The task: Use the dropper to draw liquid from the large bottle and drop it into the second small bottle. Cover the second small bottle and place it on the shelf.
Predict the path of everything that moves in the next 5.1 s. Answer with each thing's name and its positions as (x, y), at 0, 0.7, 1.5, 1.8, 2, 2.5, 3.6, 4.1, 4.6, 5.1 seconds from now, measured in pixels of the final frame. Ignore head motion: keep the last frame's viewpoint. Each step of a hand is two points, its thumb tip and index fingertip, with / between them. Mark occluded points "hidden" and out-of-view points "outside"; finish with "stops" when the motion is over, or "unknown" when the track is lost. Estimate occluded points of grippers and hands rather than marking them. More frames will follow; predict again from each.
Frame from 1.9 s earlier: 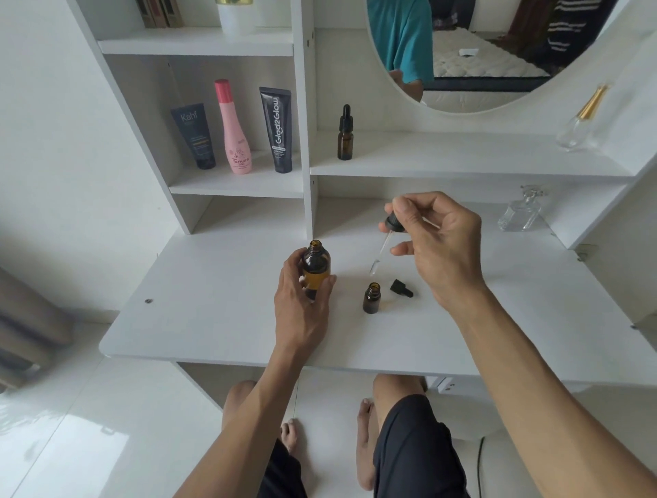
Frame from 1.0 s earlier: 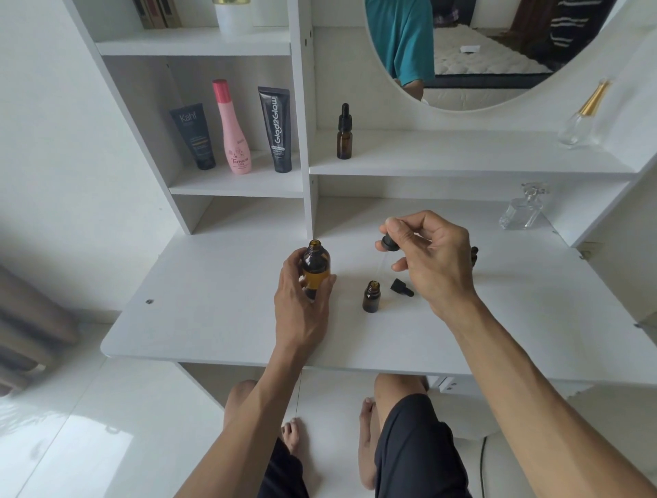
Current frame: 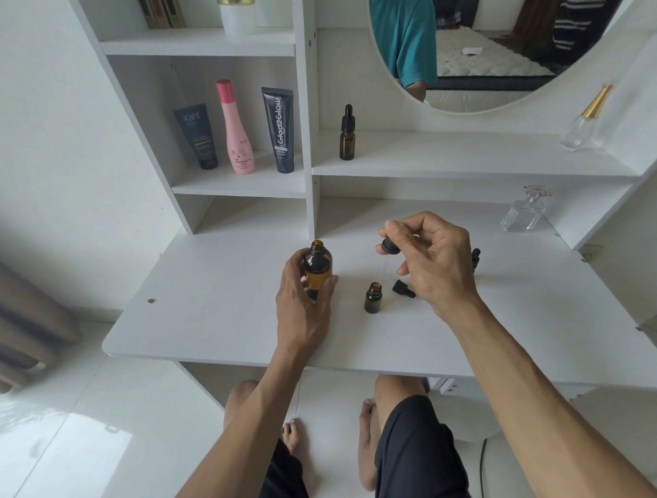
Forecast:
large glass dropper with black cap: (389, 247) (394, 239) (331, 194) (319, 228) (317, 244) (315, 250) (316, 244) stops
small black dropper cap: (402, 289) (402, 289) hidden hidden hidden hidden (401, 287) (410, 268) (404, 267) (401, 269)
left hand: (332, 276)/(308, 251) (332, 276)/(310, 251) (332, 277)/(311, 251) (331, 277)/(310, 251) (330, 278)/(309, 251) (330, 278)/(309, 251) (329, 287)/(295, 259) (386, 300)/(362, 274) (384, 301)/(372, 293) (383, 301)/(373, 295)
right hand: (391, 222)/(391, 236) (397, 214)/(395, 221) (332, 166)/(333, 172) (312, 211)/(317, 215) (309, 226)/(314, 228) (309, 233)/(314, 234) (390, 291)/(399, 270) (405, 275)/(411, 263) (390, 272)/(387, 266) (392, 273)/(384, 270)

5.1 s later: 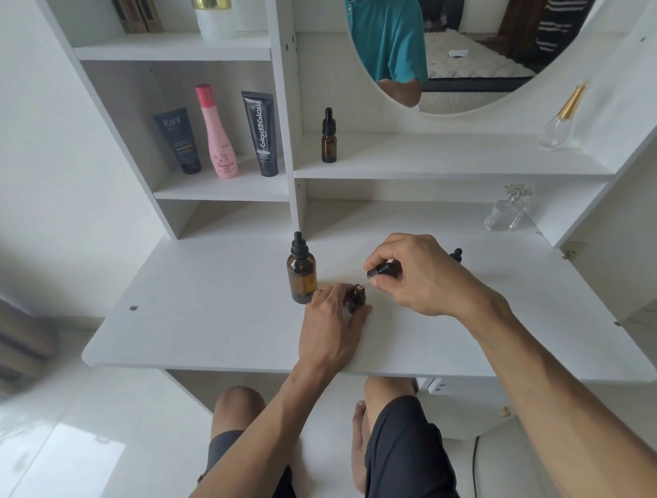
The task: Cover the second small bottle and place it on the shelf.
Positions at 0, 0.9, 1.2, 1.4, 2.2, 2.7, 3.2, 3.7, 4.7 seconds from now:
small amber bottle: (355, 299) (354, 300) (353, 300) (353, 301) (353, 303) (353, 303) (352, 302) (353, 302) (389, 184)
small black dropper cap: (384, 270) (358, 283) (359, 284) (359, 285) (358, 284) (358, 284) (358, 283) (359, 285) (399, 150)
left hand: (367, 303)/(357, 297) (366, 300)/(356, 296) (366, 299)/(356, 296) (366, 298)/(356, 296) (365, 299)/(355, 300) (365, 299)/(353, 300) (364, 298)/(353, 299) (365, 299)/(352, 302) (379, 283)/(361, 255)
right hand: (374, 275)/(366, 271) (355, 292)/(351, 276) (357, 293)/(350, 276) (357, 294)/(350, 274) (352, 294)/(351, 271) (353, 296)/(353, 272) (355, 294)/(351, 276) (353, 295)/(353, 276) (392, 156)/(393, 154)

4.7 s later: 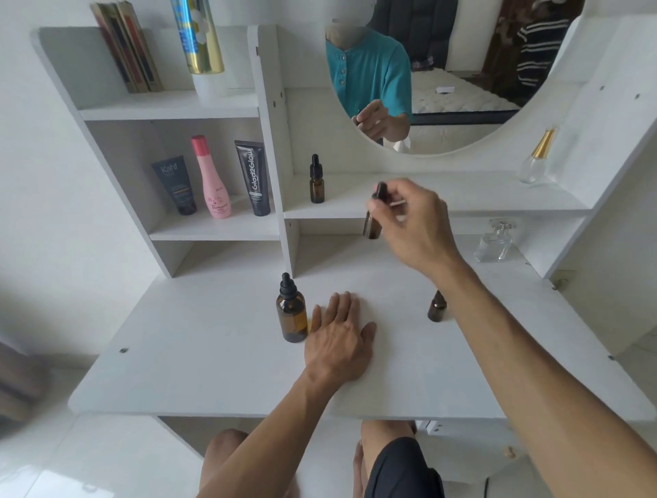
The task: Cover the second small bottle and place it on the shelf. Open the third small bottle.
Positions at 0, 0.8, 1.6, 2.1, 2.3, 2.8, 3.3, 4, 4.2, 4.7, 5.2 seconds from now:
small amber bottle: (373, 225) (345, 190) stops
small black dropper cap: (380, 194) (348, 164) stops
small amber bottle: (437, 309) (437, 309) (437, 309) (437, 309) (437, 309) (428, 309) (366, 323) (357, 335) (353, 333) stops
small black dropper cap: (441, 295) (441, 295) (441, 295) (441, 295) (441, 295) (431, 296) (372, 308) (359, 318) stops
left hand: (369, 319)/(352, 291) (370, 318)/(351, 289) (369, 319)/(351, 290) (370, 320)/(352, 291) (370, 320)/(352, 291) (371, 321)/(353, 293) (371, 344)/(360, 320) (359, 338)/(352, 332) (361, 336)/(353, 329) (363, 334)/(353, 335) (363, 334)/(349, 338)
right hand: (373, 200)/(375, 198) (342, 168)/(346, 167) (346, 178)/(361, 157) (420, 265)/(432, 243) (419, 299)/(442, 273) (418, 310)/(424, 296) (362, 325)/(368, 302) (349, 321)/(356, 308) (349, 320)/(354, 309) (359, 321)/(352, 304) (354, 321)/(352, 299)

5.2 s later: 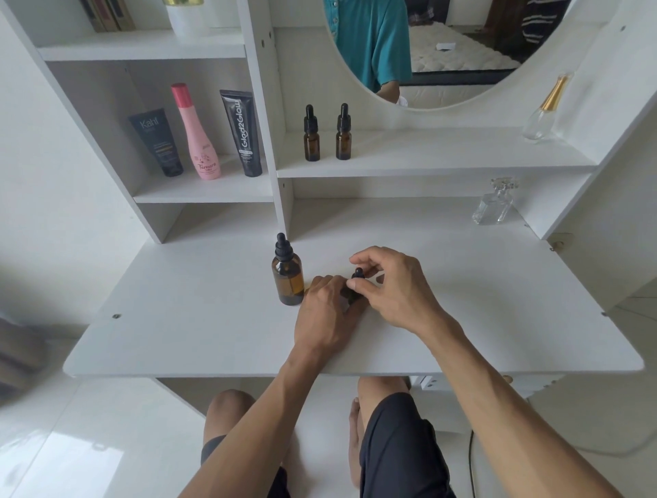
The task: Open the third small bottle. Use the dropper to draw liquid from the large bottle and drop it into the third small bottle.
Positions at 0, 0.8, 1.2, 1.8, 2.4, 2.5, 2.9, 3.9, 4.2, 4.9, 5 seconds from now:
large glass dropper with black cap: (283, 249) (283, 249) (283, 249) (283, 249) (283, 249) (283, 249) (283, 249) (284, 247) (285, 250) (284, 217) (284, 221)
small black dropper cap: (357, 275) (356, 276) (368, 246) (397, 274) (395, 276) (396, 276) (390, 277) stops
left hand: (361, 296)/(346, 300) (359, 297)/(347, 297) (367, 296)/(349, 293) (368, 296)/(351, 293) (369, 295)/(351, 292) (369, 295)/(351, 292) (372, 302)/(352, 287) (302, 280)/(278, 259) stops
right hand: (352, 283)/(350, 261) (350, 284)/(349, 261) (359, 254)/(361, 236) (391, 276)/(394, 266) (386, 282)/(393, 262) (385, 283)/(393, 261) (380, 287)/(397, 256) (270, 252)/(282, 232) (276, 251)/(281, 241) (279, 199)/(279, 202) (279, 200)/(281, 209)

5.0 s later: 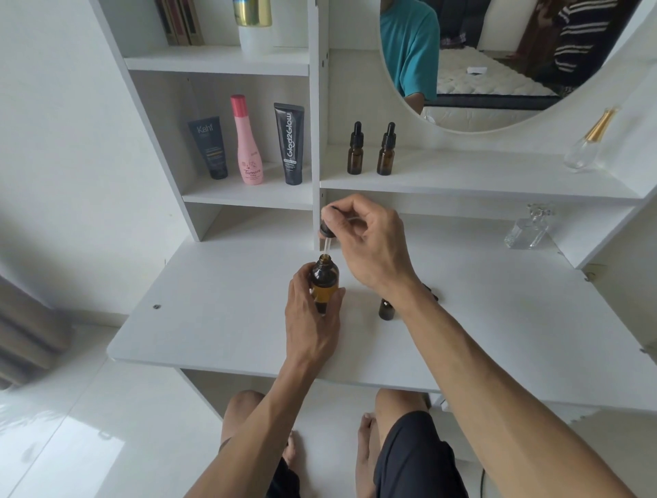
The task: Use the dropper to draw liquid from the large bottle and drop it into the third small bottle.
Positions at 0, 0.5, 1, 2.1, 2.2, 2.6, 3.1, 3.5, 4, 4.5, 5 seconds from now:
large glass dropper with black cap: (328, 230) (326, 252) (331, 231) (417, 230) (423, 236) (417, 248) (411, 251) (407, 252) (404, 253) (406, 249) (375, 207)
right hand: (328, 210)/(328, 218) (323, 234)/(326, 246) (330, 213)/(331, 217) (429, 209)/(424, 215) (434, 215)/(430, 222) (428, 227)/(424, 234) (419, 229)/(415, 240) (415, 231)/(413, 243) (408, 231)/(408, 244) (411, 229)/(411, 240) (385, 184)/(381, 188)

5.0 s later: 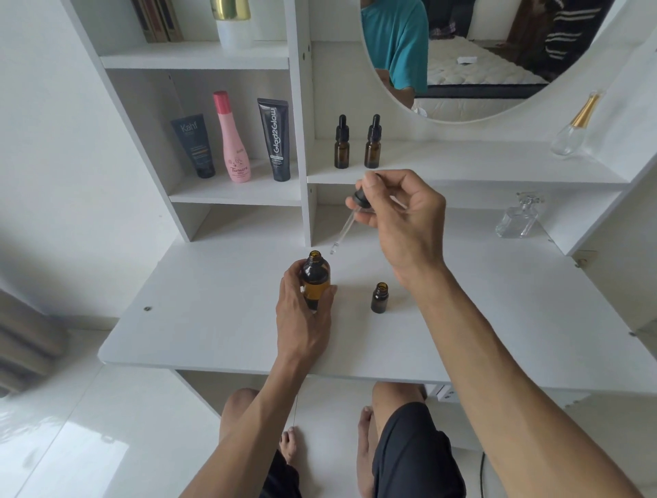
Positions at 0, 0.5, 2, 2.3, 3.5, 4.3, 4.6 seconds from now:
large glass dropper with black cap: (361, 200) (330, 205) (315, 236) (328, 212) (412, 237) (402, 241) (399, 242)
right hand: (369, 176)/(365, 181) (332, 183)/(331, 189) (313, 217)/(317, 225) (330, 192)/(332, 195) (417, 215)/(415, 222) (406, 220)/(404, 230) (404, 220)/(400, 233)

